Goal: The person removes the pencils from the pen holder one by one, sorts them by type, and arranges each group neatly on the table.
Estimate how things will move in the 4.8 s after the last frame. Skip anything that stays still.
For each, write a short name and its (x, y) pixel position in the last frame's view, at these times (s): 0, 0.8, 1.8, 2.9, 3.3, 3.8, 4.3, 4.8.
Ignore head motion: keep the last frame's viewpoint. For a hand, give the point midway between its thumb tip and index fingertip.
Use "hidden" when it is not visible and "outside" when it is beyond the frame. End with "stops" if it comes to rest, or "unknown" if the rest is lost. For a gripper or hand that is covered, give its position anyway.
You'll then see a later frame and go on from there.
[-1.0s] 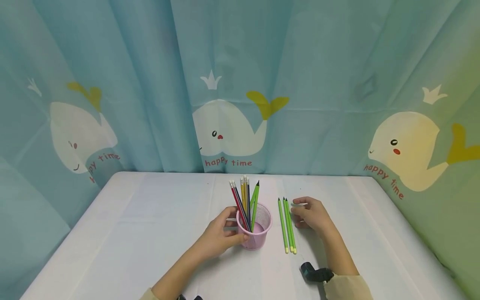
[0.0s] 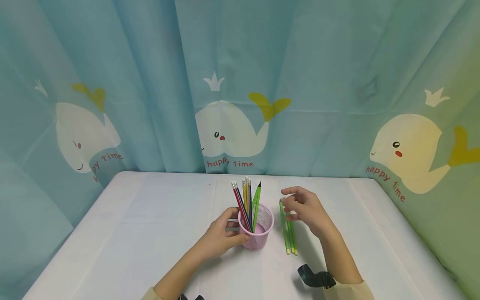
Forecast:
green pencil: (257, 208) (257, 208) (257, 210) (267, 210) (269, 208) (274, 202) (277, 197) (282, 195)
right hand: (282, 198) (269, 200) (259, 206) (270, 205) (273, 201) (280, 195) (283, 190) (287, 187)

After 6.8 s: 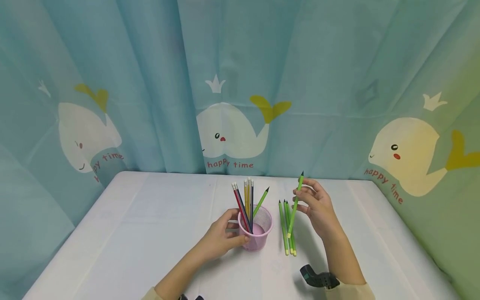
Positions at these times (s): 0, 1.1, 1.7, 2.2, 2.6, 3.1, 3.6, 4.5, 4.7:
green pencil: (295, 205) (296, 216) (298, 223) (294, 230) stops
right hand: (299, 187) (298, 199) (297, 206) (296, 207) (296, 201) (286, 197) (271, 200) stops

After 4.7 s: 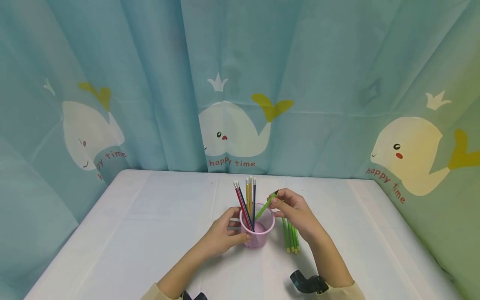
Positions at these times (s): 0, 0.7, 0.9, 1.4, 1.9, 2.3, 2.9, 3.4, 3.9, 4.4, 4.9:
green pencil: (265, 208) (269, 208) (270, 207) (274, 204) (281, 200) (285, 199) (293, 196) (295, 196) (299, 199) (306, 201) (307, 206)
right hand: (271, 201) (276, 197) (277, 196) (280, 193) (290, 184) (293, 183) (303, 181) (305, 181) (307, 181) (310, 183) (308, 189)

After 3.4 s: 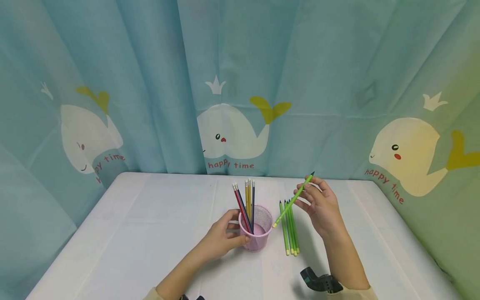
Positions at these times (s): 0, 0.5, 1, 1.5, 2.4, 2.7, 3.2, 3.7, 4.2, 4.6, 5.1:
pink mesh pen holder: (256, 228) (256, 228) (256, 228) (256, 228) (256, 228) (256, 228) (256, 228) (256, 228) (255, 228) (255, 225) (253, 217)
green pencil: (293, 199) (297, 202) (303, 204) (304, 209) (303, 223) (300, 226) (294, 211) stops
red pencil with eraser: (241, 208) (241, 208) (241, 208) (241, 208) (241, 208) (241, 208) (241, 208) (241, 208) (241, 208) (242, 205) (241, 197)
dark blue striped pencil: (244, 208) (244, 208) (244, 208) (244, 208) (244, 208) (244, 208) (244, 208) (244, 208) (244, 208) (244, 205) (244, 196)
left hand: (247, 227) (248, 227) (248, 227) (247, 227) (247, 227) (247, 227) (247, 227) (247, 227) (248, 227) (245, 224) (243, 216)
right hand: (304, 182) (306, 183) (309, 184) (306, 191) (302, 203) (301, 203) (296, 202) (296, 199) (267, 218) (256, 224) (254, 215)

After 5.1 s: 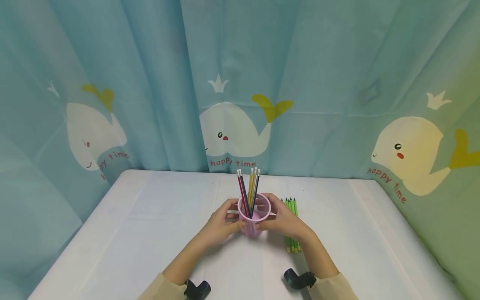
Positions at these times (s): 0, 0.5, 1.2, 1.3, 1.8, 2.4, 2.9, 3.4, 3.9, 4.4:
red pencil with eraser: (243, 195) (243, 193) (244, 193) (243, 193) (237, 186) (221, 174) (208, 173) (206, 182) (203, 195) (197, 206)
left hand: (245, 213) (244, 199) (244, 191) (244, 191) (236, 180) (220, 170) (208, 167) (208, 175) (205, 182) (202, 192)

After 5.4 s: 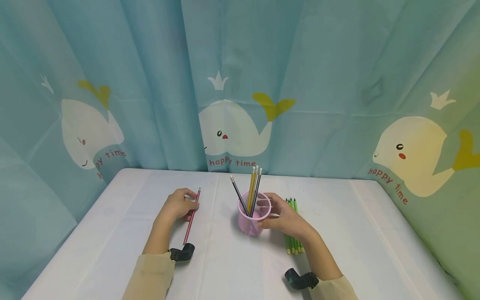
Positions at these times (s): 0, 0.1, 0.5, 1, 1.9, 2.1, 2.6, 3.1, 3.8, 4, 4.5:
red pencil with eraser: (192, 216) (192, 216) (193, 217) (189, 237) stops
dark blue striped pencil: (240, 197) (240, 196) (240, 196) (240, 196) (240, 197) (240, 197) (239, 197) (238, 197) (234, 192) (234, 191) (230, 186)
left hand: (196, 202) (196, 202) (196, 203) (204, 190) (232, 188) (234, 190) (238, 195) (237, 195) (231, 185) (231, 184) (227, 178)

